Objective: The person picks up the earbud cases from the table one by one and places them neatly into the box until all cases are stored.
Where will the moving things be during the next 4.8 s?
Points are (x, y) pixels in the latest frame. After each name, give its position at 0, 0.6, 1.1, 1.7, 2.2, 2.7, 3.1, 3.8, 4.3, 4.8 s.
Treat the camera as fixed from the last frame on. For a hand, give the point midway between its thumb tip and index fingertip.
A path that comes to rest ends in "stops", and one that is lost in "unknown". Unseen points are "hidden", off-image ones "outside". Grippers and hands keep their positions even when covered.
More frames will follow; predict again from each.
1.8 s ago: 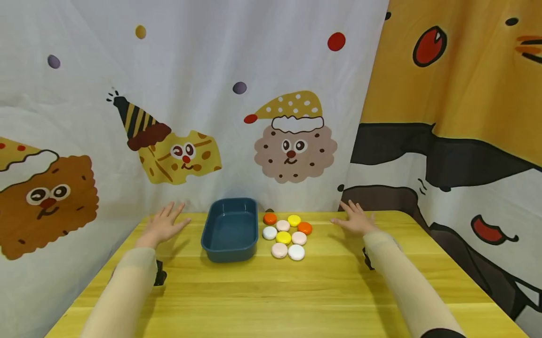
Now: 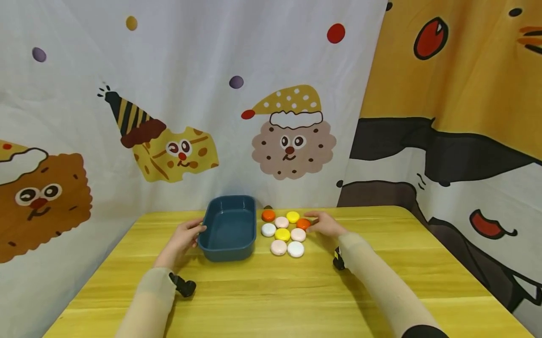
orange earbud case: (303, 223) (303, 224) (303, 224) (305, 219) (304, 211) (302, 210) (296, 206) (289, 200) (284, 199) (270, 196)
right hand: (307, 224) (305, 225) (305, 225) (307, 220) (306, 212) (304, 211) (297, 207) (290, 201) (284, 200) (271, 196)

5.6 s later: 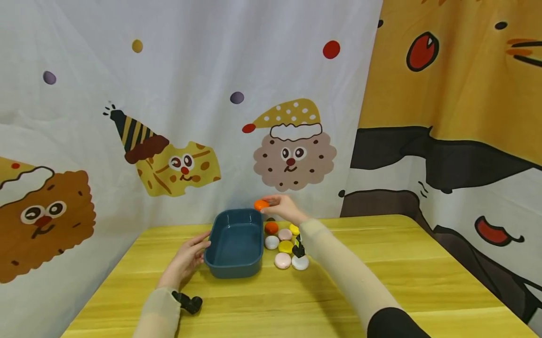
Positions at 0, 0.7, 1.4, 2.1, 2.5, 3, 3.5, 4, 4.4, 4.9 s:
orange earbud case: (262, 206) (251, 204) (245, 203) (240, 205) (237, 208) (233, 210) (232, 212) (232, 216) (232, 218) (231, 221)
right hand: (262, 206) (251, 205) (245, 203) (240, 206) (237, 209) (234, 211) (232, 213) (231, 217) (232, 219) (232, 223)

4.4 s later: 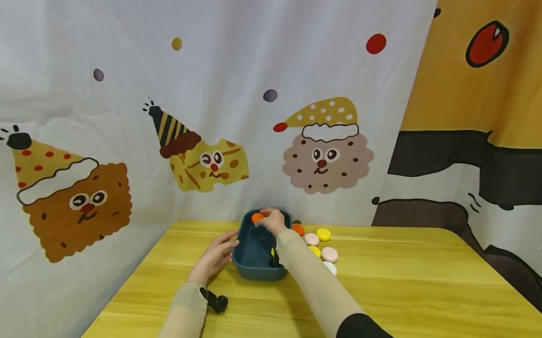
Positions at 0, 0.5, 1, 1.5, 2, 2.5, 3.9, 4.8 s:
orange earbud case: (258, 218) (257, 221) (255, 229) stops
right hand: (258, 219) (257, 222) (258, 223) (264, 204) (284, 196) (306, 212) (329, 265) (326, 272)

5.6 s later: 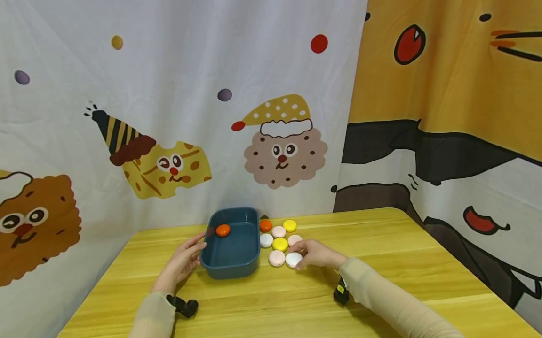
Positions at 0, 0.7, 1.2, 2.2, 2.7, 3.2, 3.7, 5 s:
white earbud case: (294, 259) (294, 248) (296, 241) (290, 231) (281, 227) (271, 222) (260, 222) (237, 223)
right hand: (293, 263) (294, 251) (294, 244) (288, 233) (280, 230) (271, 225) (258, 223) (236, 224)

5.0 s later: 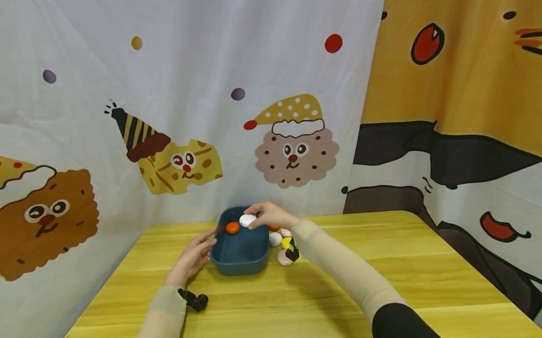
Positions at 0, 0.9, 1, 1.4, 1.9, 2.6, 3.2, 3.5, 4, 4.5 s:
white earbud case: (247, 221) (239, 218) (237, 216) (233, 217) (231, 213) (232, 217) (231, 225) (231, 238) stops
right hand: (246, 222) (237, 219) (235, 218) (231, 218) (230, 214) (230, 218) (230, 227) (229, 231) (229, 220) (244, 212)

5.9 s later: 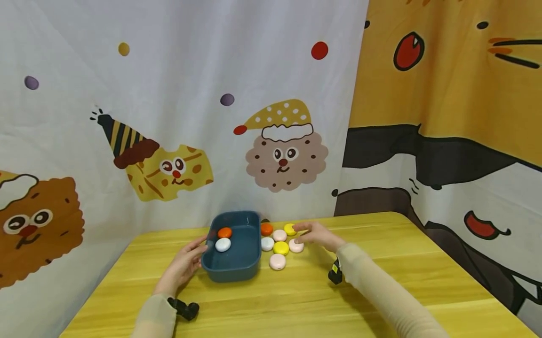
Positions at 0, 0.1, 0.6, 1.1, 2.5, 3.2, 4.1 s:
pink earbud case: (296, 245) (296, 245) (296, 245) (296, 246) (296, 242) (294, 232) (291, 218)
right hand: (295, 235) (295, 237) (295, 242) (294, 245) (295, 243) (292, 234) (290, 219)

